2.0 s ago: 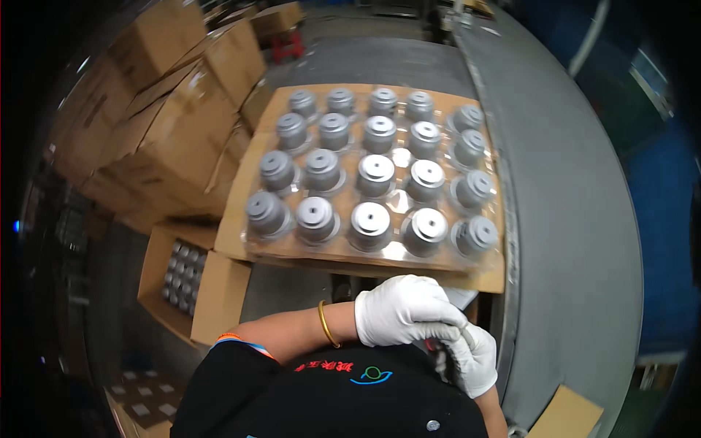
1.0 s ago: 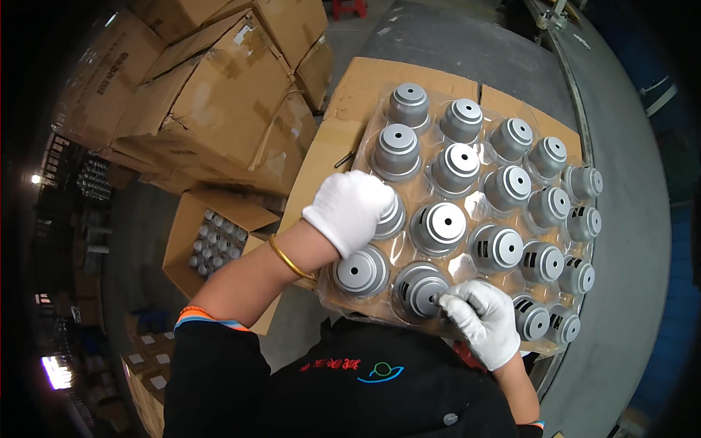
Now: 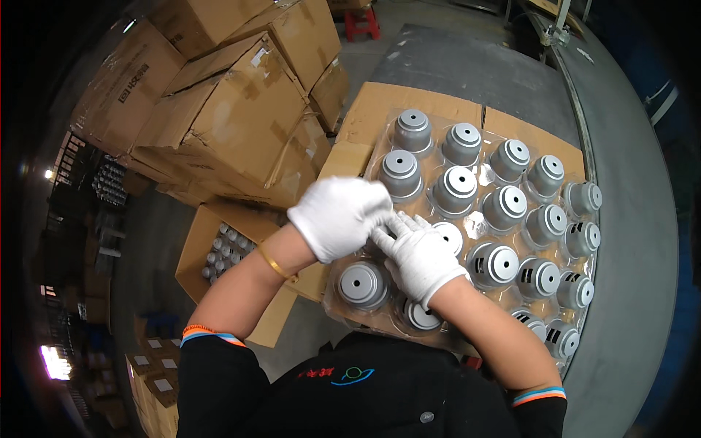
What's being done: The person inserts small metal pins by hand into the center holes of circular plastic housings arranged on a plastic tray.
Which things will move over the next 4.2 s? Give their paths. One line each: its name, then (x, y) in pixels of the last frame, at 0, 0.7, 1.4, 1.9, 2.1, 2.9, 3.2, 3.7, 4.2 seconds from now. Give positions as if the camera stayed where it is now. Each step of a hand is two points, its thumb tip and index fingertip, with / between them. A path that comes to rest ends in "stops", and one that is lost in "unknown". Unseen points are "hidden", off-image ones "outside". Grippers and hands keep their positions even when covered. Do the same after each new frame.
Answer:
small metal pin: hidden hidden hidden hidden hidden (354, 155) (369, 151) (363, 142) (375, 137)
left hand: (382, 210)/(374, 205) (399, 165)/(395, 161) (395, 160)/(386, 160) (390, 159)/(384, 158) (391, 165)/(383, 163) (352, 145)/(351, 159) (362, 140)/(370, 149) (363, 138)/(369, 137) (375, 123)/(373, 129)
right hand: (392, 253)/(382, 233) (403, 201)/(392, 168) (405, 198)/(391, 168) (407, 201)/(392, 171) (407, 198)/(392, 167) (387, 184)/(400, 144) (386, 182)/(399, 142) (385, 170)/(395, 137) (382, 168)/(397, 141)

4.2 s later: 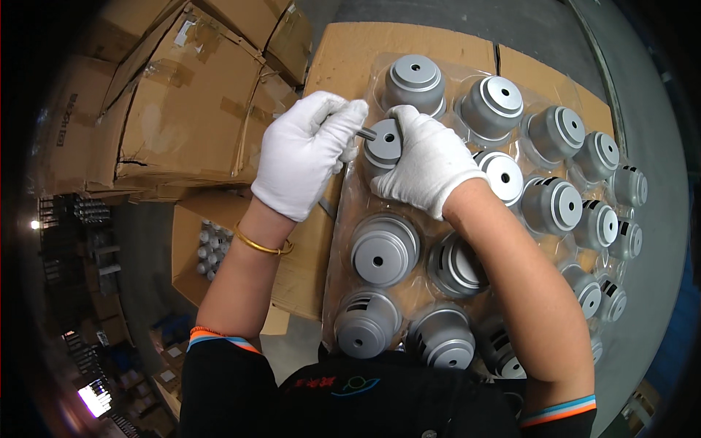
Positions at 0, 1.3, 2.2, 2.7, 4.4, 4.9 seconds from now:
small metal pin: (365, 132) (396, 55) (362, 107) (334, 154) hidden hidden
white cotton glove: hidden hidden hidden hidden (407, 398) outside
left hand: (362, 110)/(359, 116) (395, 52)/(389, 50) (422, 55)/(411, 50) (315, 163)/(328, 132) outside/(465, 412) outside/(484, 369)
right hand: (381, 171)/(398, 121) (396, 162)/(404, 115) (443, 114)/(418, 81) (461, 183)/(447, 142) unknown

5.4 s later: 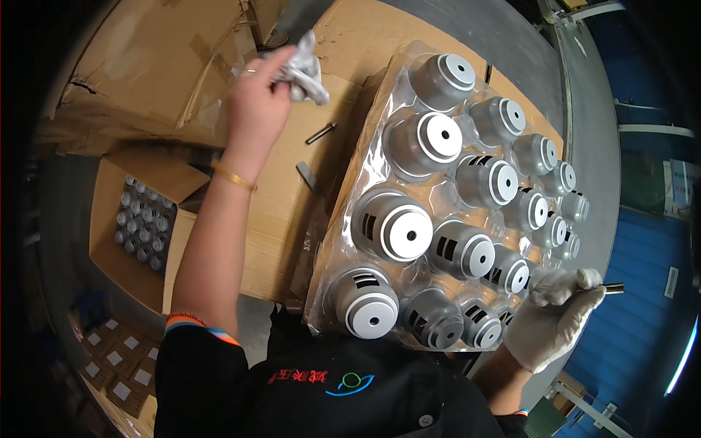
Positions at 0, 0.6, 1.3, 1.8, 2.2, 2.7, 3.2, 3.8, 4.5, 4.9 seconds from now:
small metal pin: (609, 289) (587, 285) (579, 297) (576, 290) (505, 310) (351, 329) hidden hidden hidden hidden
white cotton glove: (303, 71) (313, 87) stops
left hand: (285, 87)/(292, 60) (406, 264)/(431, 221) (420, 189)/(416, 196) (411, 228)/(425, 190) (402, 360)/(422, 336) (347, 333)/(346, 325) (376, 332)/(380, 326) (375, 325)/(373, 327) (363, 311)/(365, 310) (374, 316)/(372, 316)
right hand: (605, 296)/(583, 278) (584, 289)/(570, 278) (574, 302)/(562, 292) (572, 295)/(556, 286) (398, 345)/(408, 333) (396, 333)/(407, 291) (372, 323)/(372, 277) (368, 321)/(369, 278) (368, 318)/(370, 284) (369, 315)/(373, 288)

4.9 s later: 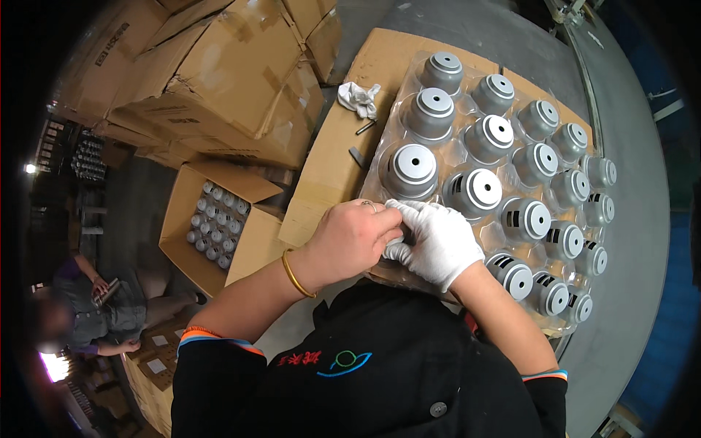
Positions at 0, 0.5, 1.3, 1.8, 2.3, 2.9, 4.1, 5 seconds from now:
small metal pin: hidden (385, 203) hidden hidden (454, 254) hidden hidden hidden
left hand: (396, 236)/(392, 230) (395, 217)/(389, 210) (392, 235)/(390, 230) (398, 219)/(395, 211) (448, 262)/(452, 248) (466, 272)/(470, 267) (466, 272)/(472, 267) (464, 264)/(468, 257)
right hand: (395, 242)/(397, 217) (395, 247)/(395, 212) (392, 245)/(395, 209) (400, 251)/(399, 208) (469, 289)/(485, 241) (461, 279)/(470, 241) (462, 272)/(468, 241) (461, 271)/(467, 247)

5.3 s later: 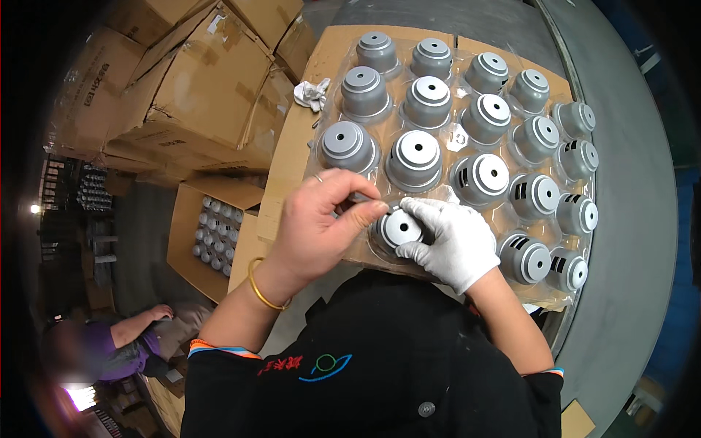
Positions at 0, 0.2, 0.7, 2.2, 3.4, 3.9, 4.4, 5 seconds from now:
small metal pin: (367, 200) (386, 217) hidden (354, 196) (331, 202) (342, 200) (368, 212) (397, 223)
round silver housing: (399, 230) (399, 230) (399, 230) (399, 230) (398, 212) (397, 211) (401, 219) (406, 219)
left hand: (384, 207)/(374, 198) (398, 223)/(389, 215) (406, 229)/(396, 222) (380, 204)/(371, 189) (338, 204)/(338, 196) (351, 199)/(351, 194) (371, 220)/(373, 206) (395, 232)/(395, 219)
right hand: (406, 241)/(410, 210) (402, 239)/(408, 209) (406, 238)/(411, 210) (410, 245)/(413, 205) (403, 223)/(421, 182) (402, 222)/(420, 181) (407, 245)/(405, 193) (411, 243)/(410, 196)

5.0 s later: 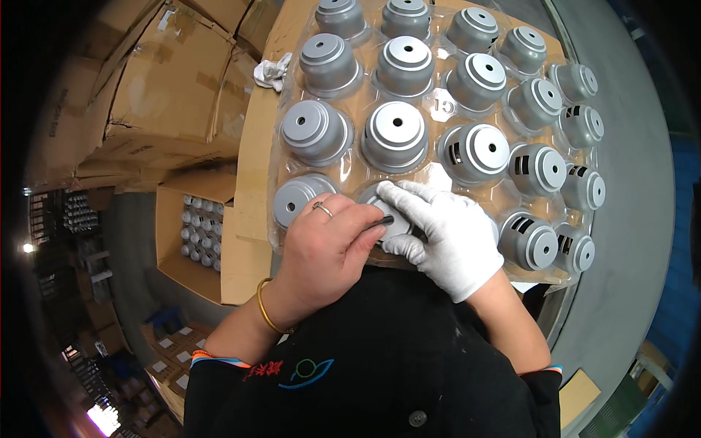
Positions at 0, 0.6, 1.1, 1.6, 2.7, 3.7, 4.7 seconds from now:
small metal pin: (379, 222) hidden hidden hidden hidden (364, 221) hidden
left hand: (377, 232)/(376, 218) (364, 244)/(364, 231) (365, 239)/(359, 231) (365, 237)/(361, 229) (381, 229)/(375, 226) (354, 232)/(361, 215) (384, 243)/(387, 240)
right hand: (397, 239)/(391, 185) (393, 230)/(387, 195) (393, 227)/(388, 203) (390, 227)/(385, 198) (397, 228)/(403, 208) (413, 225)/(415, 181) (400, 230)/(389, 196)

